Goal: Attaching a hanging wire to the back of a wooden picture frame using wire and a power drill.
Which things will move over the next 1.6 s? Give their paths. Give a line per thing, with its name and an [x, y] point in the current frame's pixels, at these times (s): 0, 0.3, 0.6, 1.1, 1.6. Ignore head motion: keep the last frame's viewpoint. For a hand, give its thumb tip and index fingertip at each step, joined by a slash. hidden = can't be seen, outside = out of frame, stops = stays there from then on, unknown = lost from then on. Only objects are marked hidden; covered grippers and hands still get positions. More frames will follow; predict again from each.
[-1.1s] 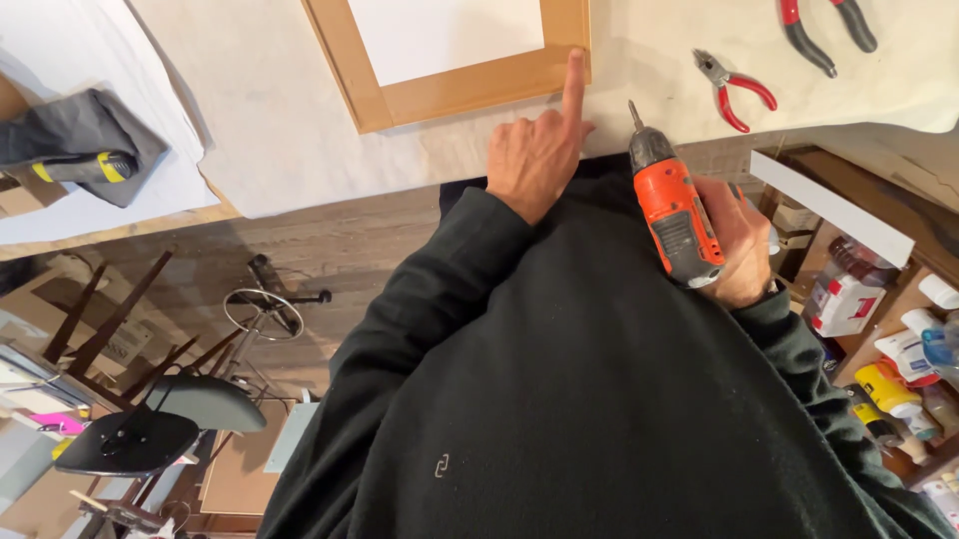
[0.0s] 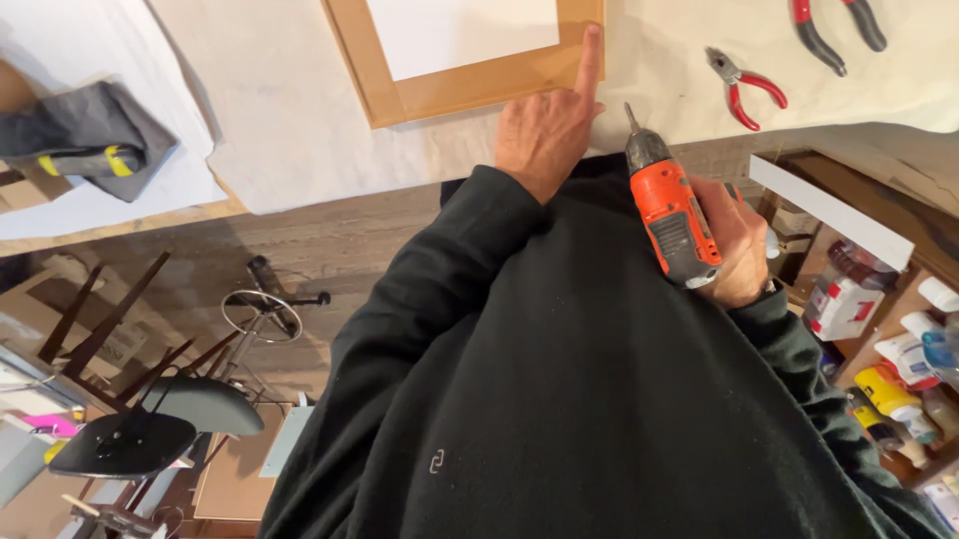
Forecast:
left hand: [594, 100]/[578, 28] [592, 106]/[577, 37] [592, 99]/[576, 29] [601, 121]/[583, 50] [587, 128]/[575, 68]

